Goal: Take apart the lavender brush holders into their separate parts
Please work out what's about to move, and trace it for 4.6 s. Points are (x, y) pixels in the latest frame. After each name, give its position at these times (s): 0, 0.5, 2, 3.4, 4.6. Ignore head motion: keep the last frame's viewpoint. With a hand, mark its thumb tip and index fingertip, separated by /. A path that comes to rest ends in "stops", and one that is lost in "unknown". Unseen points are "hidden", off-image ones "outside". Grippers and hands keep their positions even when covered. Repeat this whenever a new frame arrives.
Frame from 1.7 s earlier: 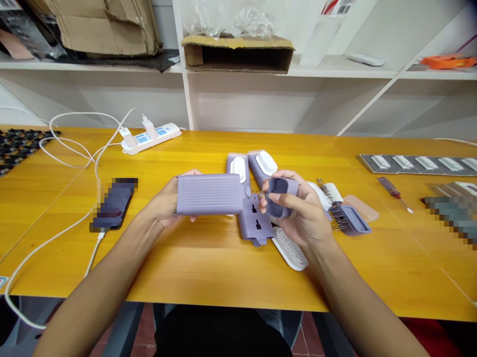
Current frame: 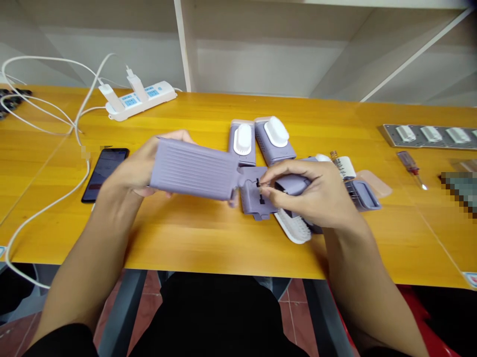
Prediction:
ribbed lavender brush holder shell: (195, 170) hidden (205, 214) (197, 213) (197, 213)
small lavender oval end cap: (292, 185) (311, 180) (342, 158) (226, 178) (233, 173)
metal coil spring: (259, 182) (269, 158) (307, 150) (250, 168) (288, 178)
flat slotted lavender plate: hidden (252, 142) (288, 154) (298, 120) (341, 180)
right hand: (262, 189)/(264, 186) (273, 165)/(280, 161) (318, 139)/(320, 136) (254, 180)/(247, 156) (246, 183)/(246, 173)

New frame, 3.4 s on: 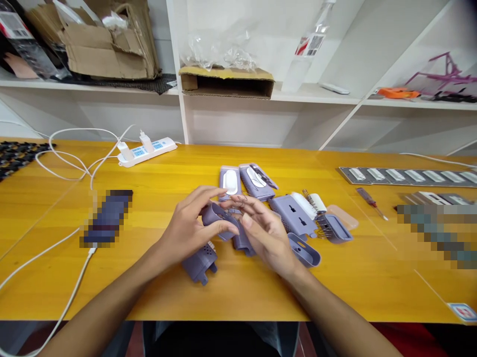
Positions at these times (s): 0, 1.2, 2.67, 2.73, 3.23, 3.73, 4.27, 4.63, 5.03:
small lavender oval end cap: (218, 218) (222, 214) (188, 197) stops
metal coil spring: (236, 209) (264, 217) (284, 222) (284, 222) (276, 225) (264, 243) (239, 207) (240, 210) (231, 220)
flat slotted lavender plate: (264, 177) (299, 218) (337, 230) (338, 231) (329, 229) (289, 244) (247, 203) (248, 206) (247, 213)
left hand: (235, 224)/(232, 195) (233, 232)/(240, 196) (194, 204)/(188, 194) (193, 205)/(187, 195) (209, 205)/(207, 187) (273, 247)/(282, 245) (240, 211)/(241, 202) (240, 219)/(243, 208) (242, 225)/(246, 213)
right hand: (239, 219)/(233, 199) (234, 221)/(232, 213) (244, 224)/(243, 217) (243, 227)/(244, 218) (237, 232)/(237, 224) (230, 251)/(228, 243) (261, 213)/(250, 184) (245, 228)/(244, 187) (246, 234)/(243, 198)

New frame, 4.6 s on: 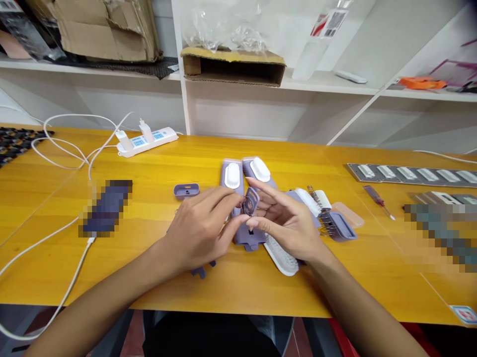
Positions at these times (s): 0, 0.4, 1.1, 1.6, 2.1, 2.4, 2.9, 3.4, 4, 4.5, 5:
metal coil spring: (241, 205) (232, 214) (227, 222) (242, 233) (244, 232) (246, 234) (246, 235) (244, 232) (249, 235) (247, 235) (226, 222)
flat slotted lavender plate: (250, 201) (249, 208) (252, 217) (252, 228) (256, 228) (259, 228) (261, 229) (257, 227) (259, 230) (259, 229) (249, 220)
left hand: (241, 214)/(245, 202) (243, 220)/(248, 208) (249, 229)/(248, 211) (260, 240)/(243, 221) (252, 229)/(242, 226) (250, 227)/(243, 227) (248, 228)/(247, 224) (248, 228)/(247, 217) (241, 226)/(248, 230) (244, 231)/(250, 233) (251, 239)/(242, 223)
right hand: (247, 224)/(247, 181) (247, 230)/(245, 192) (246, 239)/(251, 201) (265, 247)/(249, 204) (267, 241)/(250, 214) (270, 243)/(252, 214) (271, 243)/(254, 216) (269, 237)/(249, 215) (271, 238)/(250, 217) (268, 227)/(248, 220) (259, 219)/(245, 208)

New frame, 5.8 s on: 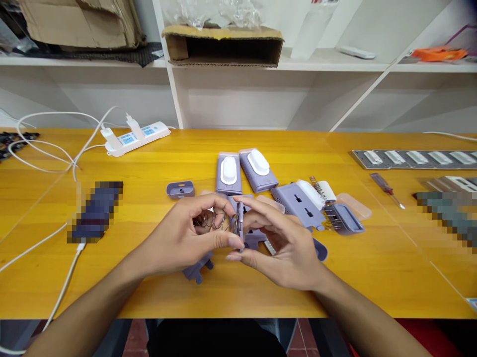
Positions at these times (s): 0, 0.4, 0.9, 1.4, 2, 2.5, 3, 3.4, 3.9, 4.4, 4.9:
metal coil spring: (216, 222) (219, 224) (219, 225) (219, 225) (219, 229) (220, 232) (203, 223) (203, 221) (205, 222) (223, 229) (228, 232)
flat slotted lavender plate: (240, 224) (244, 227) (244, 228) (245, 227) (243, 224) (244, 232) (242, 228) (242, 226) (242, 224) (247, 233) (249, 235)
left hand: (242, 242)/(233, 223) (243, 243)/(238, 222) (242, 244)/(238, 223) (241, 238)/(236, 225) (241, 240)/(233, 222) (245, 246)/(234, 218) (237, 229)/(228, 219) (231, 224)/(226, 219) (235, 228)/(229, 217) (233, 230)/(231, 222) (228, 226)/(232, 226)
right hand: (229, 261)/(236, 195) (233, 267)/(239, 198) (234, 271)/(236, 204) (234, 265)/(236, 198) (237, 253)/(235, 195) (242, 237)/(231, 212) (250, 250)/(235, 198) (242, 257)/(236, 197) (244, 261)/(243, 195) (251, 260)/(243, 197) (259, 250)/(238, 203)

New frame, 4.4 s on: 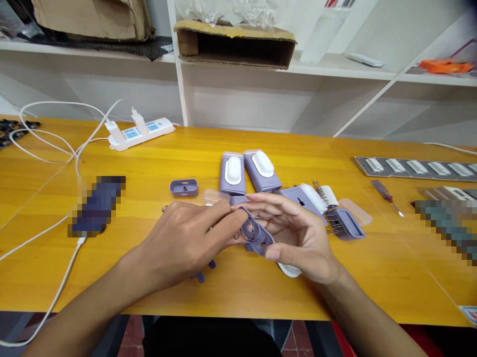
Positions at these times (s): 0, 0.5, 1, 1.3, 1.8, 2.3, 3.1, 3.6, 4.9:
metal coil spring: (231, 228) (236, 231) (237, 232) (234, 230) (231, 230) (227, 225) (218, 204) (210, 195) (328, 203)
flat slotted lavender plate: (256, 233) (258, 235) (255, 234) (252, 230) (249, 227) (251, 223) (260, 211) (225, 242) (223, 241)
left hand: (243, 230)/(239, 221) (237, 226)/(240, 226) (239, 227)/(236, 227) (238, 225)/(234, 225) (238, 231)/(234, 220) (247, 237)/(235, 218) (234, 216)/(230, 196) (222, 200)/(216, 183) (222, 203)/(225, 192)
right hand: (260, 260)/(252, 197) (268, 251)/(246, 202) (261, 257)/(250, 203) (256, 265)/(251, 204) (250, 263)/(256, 205) (248, 247)/(272, 210) (268, 231)/(264, 188) (220, 260)/(218, 236) (340, 211)/(338, 217)

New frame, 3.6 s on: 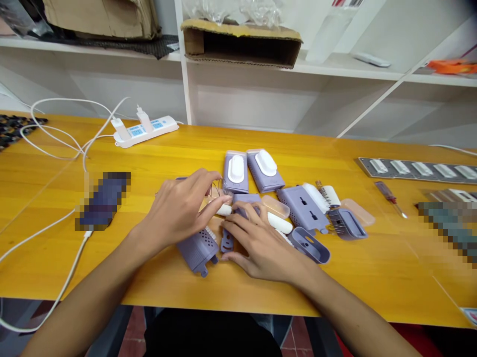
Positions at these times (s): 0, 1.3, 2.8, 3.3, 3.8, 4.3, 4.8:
ribbed lavender brush holder shell: (197, 248) (197, 248) (190, 243) (209, 242) (209, 239) (207, 236) (252, 236)
metal coil spring: (214, 191) (330, 203) stops
flat slotted lavender plate: (227, 239) (226, 237) (238, 246) (279, 211) (287, 211) (300, 211) (300, 211)
left hand: (225, 197)/(220, 180) (225, 201)/(228, 190) (208, 204)/(201, 212) (222, 196)/(214, 207) (196, 245)/(215, 222) (192, 233)/(207, 226) (223, 225)/(260, 224)
right hand: (222, 256)/(220, 233) (343, 211)/(340, 217) (235, 243)/(236, 248) (275, 197)/(278, 197) (255, 207)/(255, 206) (232, 232)/(222, 212) (251, 209)/(238, 206)

